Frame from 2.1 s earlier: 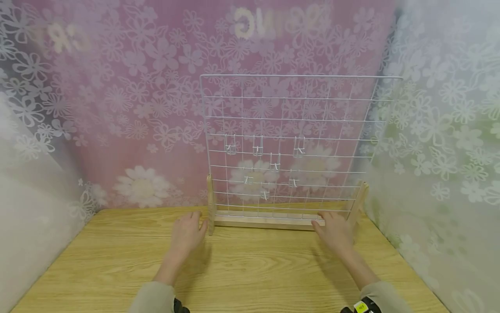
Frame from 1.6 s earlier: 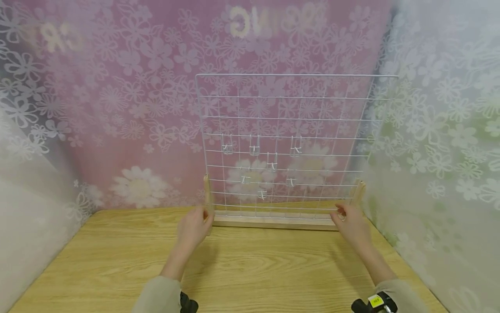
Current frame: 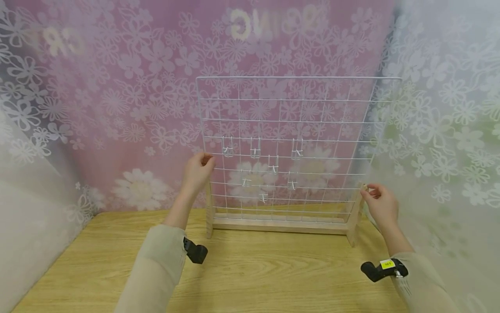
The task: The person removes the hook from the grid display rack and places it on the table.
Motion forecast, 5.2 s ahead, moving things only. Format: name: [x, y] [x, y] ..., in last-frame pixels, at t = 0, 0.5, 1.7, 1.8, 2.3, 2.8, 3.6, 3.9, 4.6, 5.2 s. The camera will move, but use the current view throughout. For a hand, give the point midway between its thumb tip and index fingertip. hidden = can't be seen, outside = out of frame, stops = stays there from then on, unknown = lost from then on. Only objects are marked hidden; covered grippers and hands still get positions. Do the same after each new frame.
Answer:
white metal hook: [228, 148] [228, 148] [228, 147] [229, 147] [229, 142] [233, 148] [231, 170] [234, 182] [245, 213] [255, 238]
left hand: [221, 158] [225, 149] [235, 147] [235, 147] [236, 145] [237, 153] [238, 176] [238, 186] [247, 217] [257, 241]

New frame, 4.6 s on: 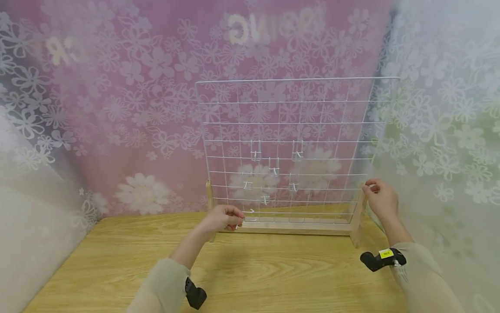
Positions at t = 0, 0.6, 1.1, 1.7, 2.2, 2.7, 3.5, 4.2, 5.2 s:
white metal hook: [246, 216] [257, 241] [268, 254] [278, 263] [281, 267] stops
left hand: [248, 219] [259, 243] [269, 256] [277, 263] [281, 268] [281, 269] [274, 263] [259, 234] [246, 204]

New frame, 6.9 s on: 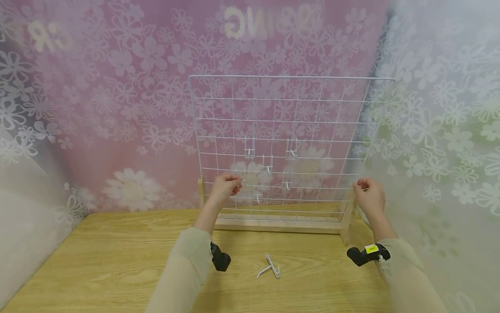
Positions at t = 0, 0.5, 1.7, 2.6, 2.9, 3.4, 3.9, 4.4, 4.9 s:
white metal hook: [243, 180] [243, 180] [243, 195] [242, 223] [242, 229] [243, 240] [245, 251] [247, 257] [249, 261]
left hand: [247, 180] [248, 179] [245, 199] [243, 226] [244, 232] [245, 242] [246, 251] [247, 257] [249, 261]

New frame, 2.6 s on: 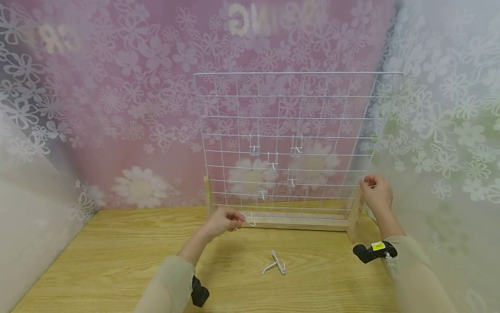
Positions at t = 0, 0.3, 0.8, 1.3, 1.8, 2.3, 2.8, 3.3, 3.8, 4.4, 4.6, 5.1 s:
white metal hook: [248, 220] [248, 226] [249, 237] [251, 248] [253, 254] [254, 257] [253, 259] stops
left hand: [248, 223] [249, 228] [250, 239] [251, 248] [253, 253] [254, 258] [252, 260] [252, 261] [252, 262] [252, 244] [254, 233] [259, 214]

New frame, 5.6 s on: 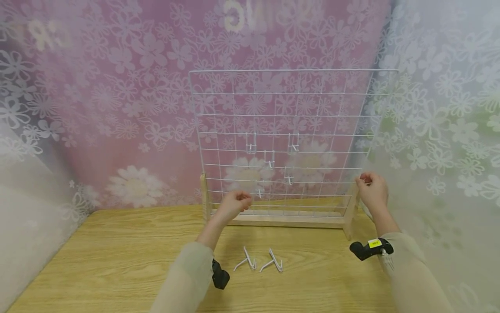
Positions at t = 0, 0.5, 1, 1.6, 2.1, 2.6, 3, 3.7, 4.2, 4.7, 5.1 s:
white metal hook: [260, 190] [260, 190] [261, 191] [263, 190] [265, 192] [260, 201] [249, 206] [237, 222] [227, 236] [221, 244] [221, 251]
left hand: [257, 198] [262, 191] [265, 189] [270, 192] [268, 194] [261, 206] [250, 211] [238, 226] [228, 238] [221, 246] [221, 253]

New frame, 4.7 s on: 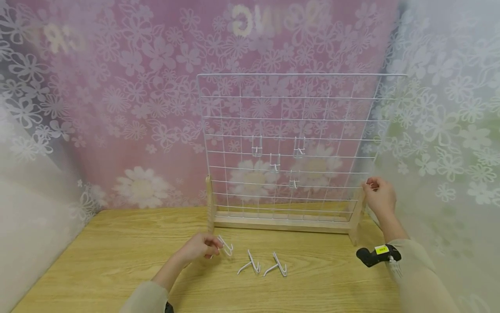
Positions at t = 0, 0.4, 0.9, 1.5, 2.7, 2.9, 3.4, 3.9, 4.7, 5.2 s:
white metal hook: [225, 246] [225, 253] [226, 257] [226, 259] stops
left hand: [226, 249] [226, 256] [226, 260] [227, 261] [228, 259] [229, 252] [236, 223] [245, 196] [251, 158] [260, 148]

